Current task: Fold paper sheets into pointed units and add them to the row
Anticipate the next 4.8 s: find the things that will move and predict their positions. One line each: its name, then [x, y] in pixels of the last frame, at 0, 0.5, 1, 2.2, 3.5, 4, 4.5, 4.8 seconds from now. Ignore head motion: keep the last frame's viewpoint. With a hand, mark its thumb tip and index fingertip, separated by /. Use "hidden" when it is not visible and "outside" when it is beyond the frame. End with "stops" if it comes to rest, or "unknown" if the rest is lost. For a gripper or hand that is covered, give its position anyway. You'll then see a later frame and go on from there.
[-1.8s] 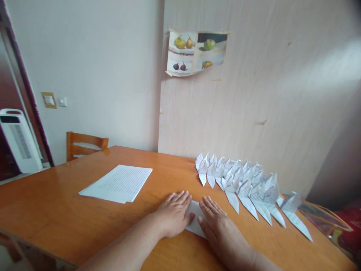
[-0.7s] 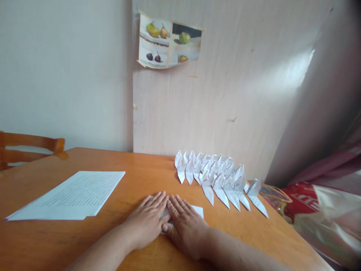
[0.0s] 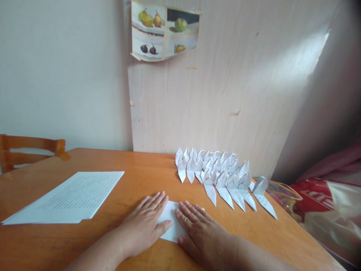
left hand: [172, 222]/[168, 199] [174, 232]/[168, 199] [169, 231]/[163, 196] [165, 233]/[160, 193] [165, 238]/[165, 198] [164, 240]/[167, 193] [164, 219]/[169, 206] [160, 209]/[164, 211]
right hand: [180, 242]/[176, 211] [193, 248]/[181, 212] [198, 254]/[183, 214] [196, 216]/[188, 205] [196, 228]/[192, 207] [196, 229]/[185, 205] [192, 232]/[179, 206] [197, 210]/[193, 191]

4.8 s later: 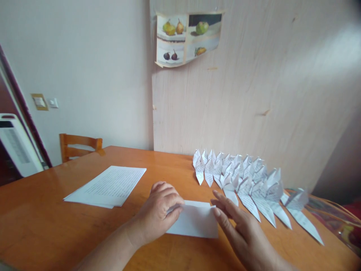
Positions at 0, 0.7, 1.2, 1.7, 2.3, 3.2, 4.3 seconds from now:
folded white paper sheet: [190, 218] [198, 211] [196, 212] [201, 226] [192, 227] [195, 209] [194, 201]
left hand: [180, 206]/[184, 209] [171, 208]/[182, 213] [171, 201]/[180, 207] [180, 208]/[177, 210] [175, 206]/[174, 209] [175, 207]/[179, 211] [176, 205]/[181, 195]
right hand: [218, 214]/[212, 194] [229, 191]/[222, 186] [229, 197]/[222, 189] [229, 195]/[221, 184] [224, 234]/[209, 228] [221, 224]/[213, 219] [211, 226]/[199, 208]

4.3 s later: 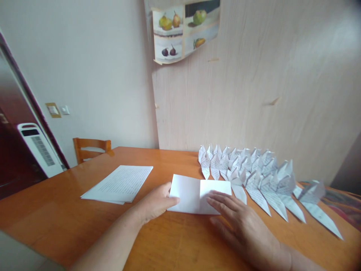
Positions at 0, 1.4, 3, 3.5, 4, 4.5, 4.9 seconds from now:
folded white paper sheet: [200, 196] [196, 201] stops
left hand: [182, 200]/[187, 191] [194, 219]/[203, 205] [198, 220]/[202, 206] [198, 221]/[202, 207] [197, 221]/[202, 206] stops
right hand: [217, 220]/[205, 203] [212, 236]/[203, 205] unknown

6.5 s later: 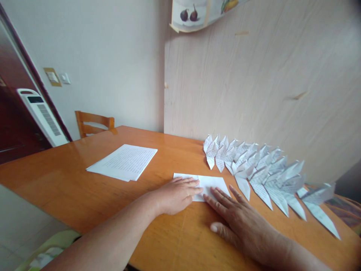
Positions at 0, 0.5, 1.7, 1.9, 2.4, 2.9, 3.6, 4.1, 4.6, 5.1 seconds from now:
folded white paper sheet: [201, 188] [201, 188] [201, 188] [200, 188] [198, 188] [199, 187] [197, 190] [195, 190] stops
left hand: [194, 197]/[204, 192] [195, 197]/[204, 191] [195, 197]/[204, 192] [195, 198]/[204, 192] [195, 197]/[204, 191] [193, 197]/[204, 191] [182, 198]/[192, 188] [181, 198]/[191, 187] [178, 199]/[187, 186] [175, 200]/[183, 187]
right hand: [215, 229]/[206, 196] [214, 233]/[207, 203] [228, 196]/[230, 204] [215, 192]/[219, 202] [204, 202]/[210, 202] [204, 204]/[210, 203] [205, 202]/[204, 199] [202, 203]/[201, 202] [195, 202]/[198, 203] [190, 202]/[195, 200]

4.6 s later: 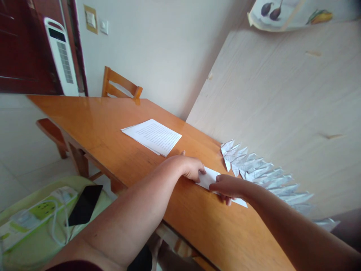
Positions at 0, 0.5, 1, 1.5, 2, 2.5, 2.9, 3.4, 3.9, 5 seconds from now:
right hand: [211, 192]/[215, 194] [207, 191]/[212, 191] [204, 187]/[211, 195] [198, 183]/[209, 191] [201, 186]/[209, 189] [211, 192]/[215, 192] [220, 197]/[225, 197] [233, 203]/[240, 206] [242, 207]/[246, 209] [246, 210]/[250, 211]

